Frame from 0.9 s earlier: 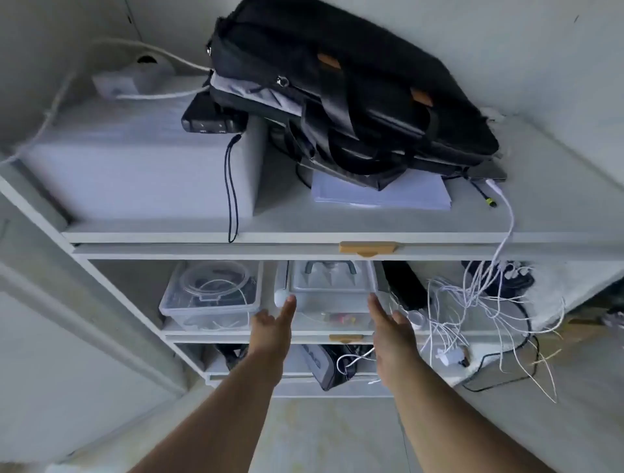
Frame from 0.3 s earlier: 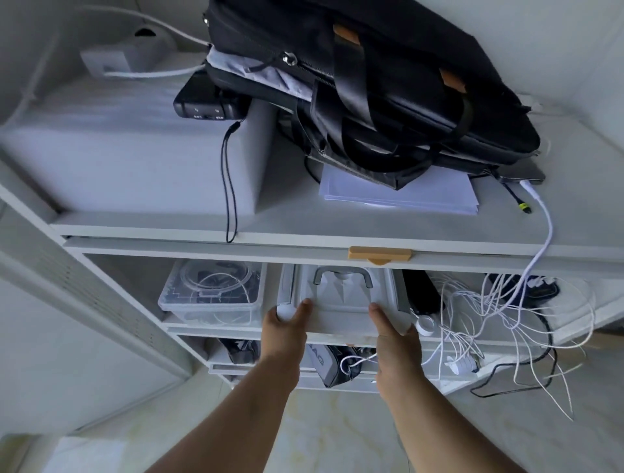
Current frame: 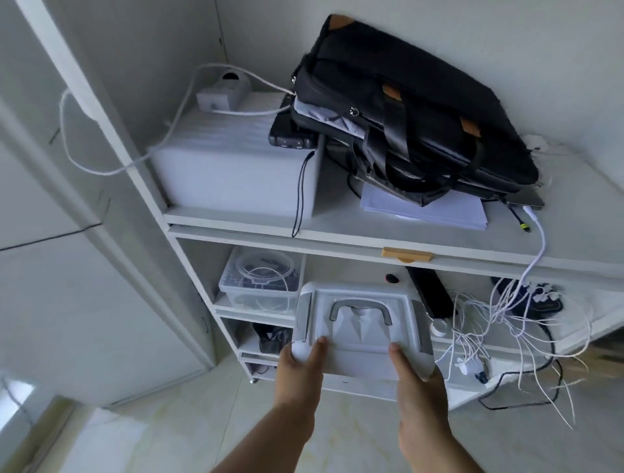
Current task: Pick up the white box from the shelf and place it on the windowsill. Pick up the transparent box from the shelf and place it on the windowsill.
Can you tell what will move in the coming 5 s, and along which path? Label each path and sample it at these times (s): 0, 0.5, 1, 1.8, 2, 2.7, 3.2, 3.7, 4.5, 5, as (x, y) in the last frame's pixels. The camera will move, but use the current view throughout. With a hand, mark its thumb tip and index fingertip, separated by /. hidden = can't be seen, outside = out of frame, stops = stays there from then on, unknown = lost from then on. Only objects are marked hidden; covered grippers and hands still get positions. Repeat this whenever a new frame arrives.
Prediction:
white box with grey handle: (361, 327) (78, 427) outside outside outside outside stops
left hand: (325, 337)/(316, 342) outside/(20, 472) outside outside outside outside outside outside (145, 337)/(149, 328) (208, 282)/(202, 283)
right hand: (389, 346)/(401, 347) (116, 442)/(157, 423) outside outside outside outside outside outside (229, 351)/(272, 342) (271, 292)/(304, 295)

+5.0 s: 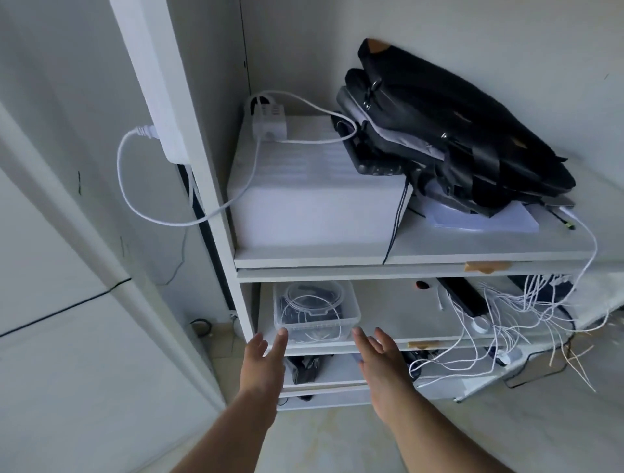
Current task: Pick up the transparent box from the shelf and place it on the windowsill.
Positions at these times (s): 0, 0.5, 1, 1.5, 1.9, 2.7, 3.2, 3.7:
transparent plastic box with cables: (315, 308) (315, 315) (320, 319) (292, 379) outside outside outside outside
left hand: (281, 324)/(260, 325) (295, 309)/(272, 311) (295, 335)/(288, 330) (266, 431)/(264, 421) outside outside outside outside
right hand: (355, 323)/(372, 319) (340, 306)/(357, 304) (343, 325)/(356, 325) (329, 401)/(334, 384) outside outside outside outside

